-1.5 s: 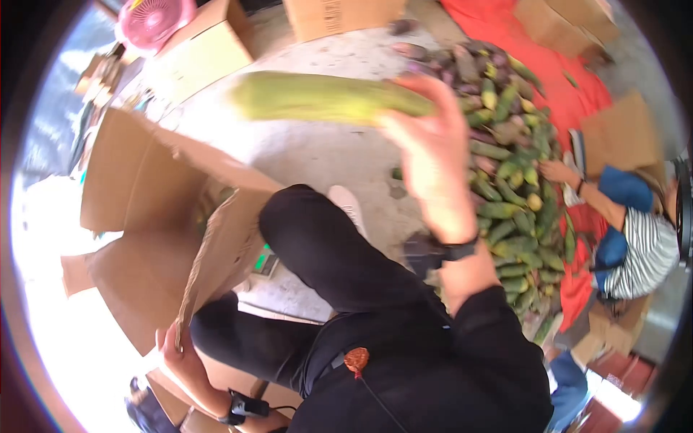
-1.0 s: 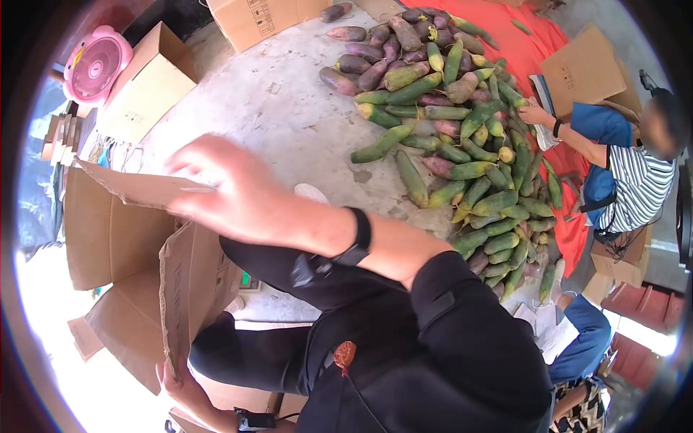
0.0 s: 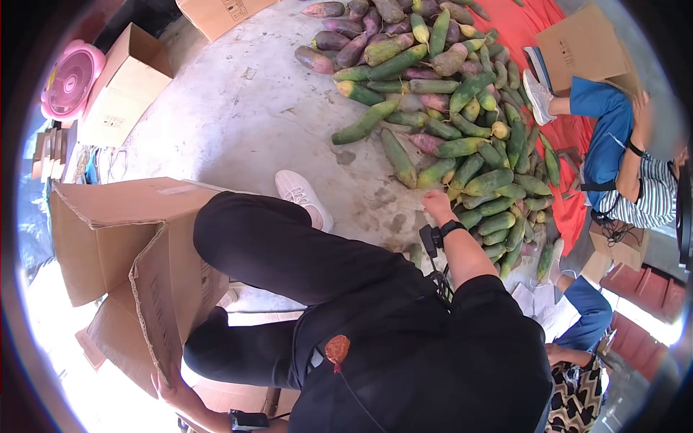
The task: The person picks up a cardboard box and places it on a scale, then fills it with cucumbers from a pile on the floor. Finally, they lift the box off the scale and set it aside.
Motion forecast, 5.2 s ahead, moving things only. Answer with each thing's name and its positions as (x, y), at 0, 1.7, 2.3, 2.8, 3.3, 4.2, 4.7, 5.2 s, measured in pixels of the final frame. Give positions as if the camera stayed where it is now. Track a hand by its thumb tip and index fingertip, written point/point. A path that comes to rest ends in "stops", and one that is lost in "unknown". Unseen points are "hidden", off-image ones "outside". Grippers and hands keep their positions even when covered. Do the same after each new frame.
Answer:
green cucumber with a yellowish end: hidden hidden (309, 86) (81, 347) hidden hidden hidden hidden
right hand: (424, 199)/(425, 197) (475, 167)/(476, 173) (367, 71)/(353, 62) unknown

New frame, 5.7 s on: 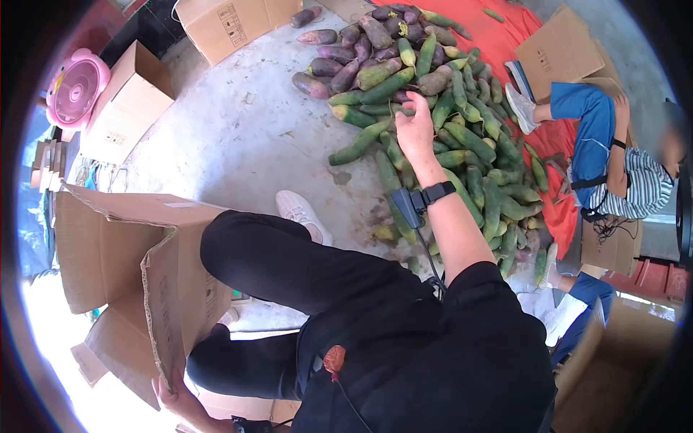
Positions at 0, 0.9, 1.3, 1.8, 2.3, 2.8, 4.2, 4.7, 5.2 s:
green cucumber with a pale yellow end: hidden (324, 213) (324, 213) (321, 210) (298, 170) (79, 276) hidden hidden hidden
left hand: (173, 372)/(165, 367) (173, 371)/(167, 368) (172, 370)/(167, 368) (173, 370)/(167, 366) (178, 376)/(166, 367) (174, 371)/(166, 367) (447, 307)/(464, 275) (421, 248)/(425, 239) (347, 238)/(349, 231)
right hand: (399, 114)/(407, 97) (390, 210)/(389, 210) (351, 215)/(352, 210) (321, 222)/(333, 206) (303, 173)/(303, 168) (67, 270)/(71, 219) (358, 157)/(356, 157) (361, 171)/(358, 169) (366, 175)/(364, 173)

